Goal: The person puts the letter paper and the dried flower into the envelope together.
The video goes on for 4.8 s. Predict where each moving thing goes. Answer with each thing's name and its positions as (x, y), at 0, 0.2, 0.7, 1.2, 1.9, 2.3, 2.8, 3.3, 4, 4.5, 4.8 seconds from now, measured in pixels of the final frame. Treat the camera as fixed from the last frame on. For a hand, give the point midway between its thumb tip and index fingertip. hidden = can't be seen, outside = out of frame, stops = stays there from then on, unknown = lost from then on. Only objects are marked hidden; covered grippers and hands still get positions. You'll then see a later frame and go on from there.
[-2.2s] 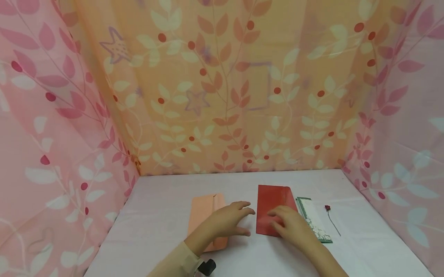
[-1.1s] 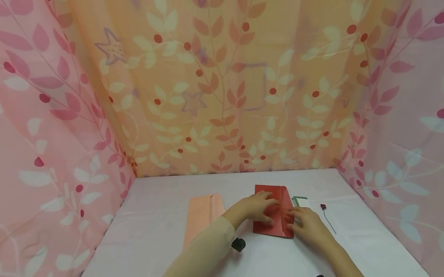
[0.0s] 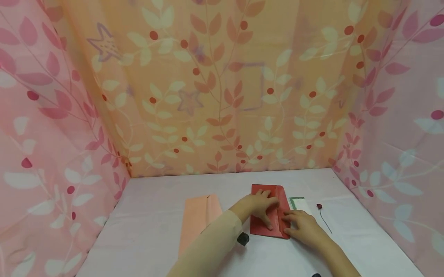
white letter paper with green border: (300, 204) (300, 204) (300, 204) (300, 204) (300, 204) (308, 214) (308, 215) (309, 216) (313, 216) (314, 216) (313, 210)
right hand: (283, 225) (283, 225) (283, 226) (283, 225) (304, 213) (311, 220) (314, 229) (315, 228) (315, 224) (318, 222) (318, 218)

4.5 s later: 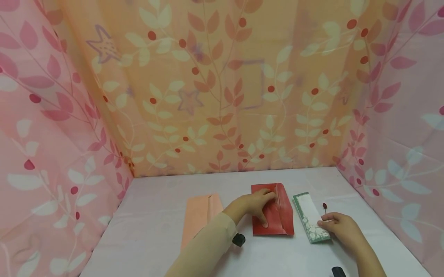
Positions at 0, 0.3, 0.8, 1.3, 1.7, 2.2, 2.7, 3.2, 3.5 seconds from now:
white letter paper with green border: (312, 218) (311, 212) (299, 208) (290, 206) (286, 209) (282, 209) (278, 208) stops
right hand: (321, 222) (321, 218) (309, 215) (300, 214) (295, 216) (289, 217) (285, 217) (285, 208) (282, 205)

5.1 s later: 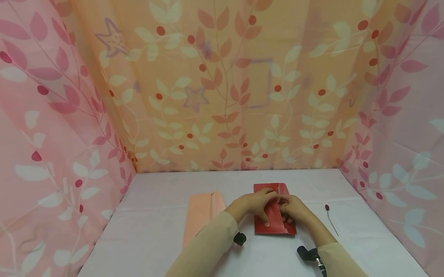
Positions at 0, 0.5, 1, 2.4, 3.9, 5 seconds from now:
right hand: (276, 206) (277, 206) (284, 208) (321, 205) (331, 218) (333, 214)

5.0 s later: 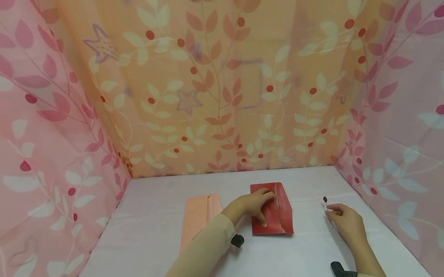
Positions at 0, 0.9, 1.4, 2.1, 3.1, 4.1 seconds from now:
dried red flower with thin stem: (327, 209) (313, 204) (302, 204) (290, 202) (277, 200) hidden
right hand: (328, 211) (313, 205) (302, 205) (290, 204) (276, 205) (274, 206)

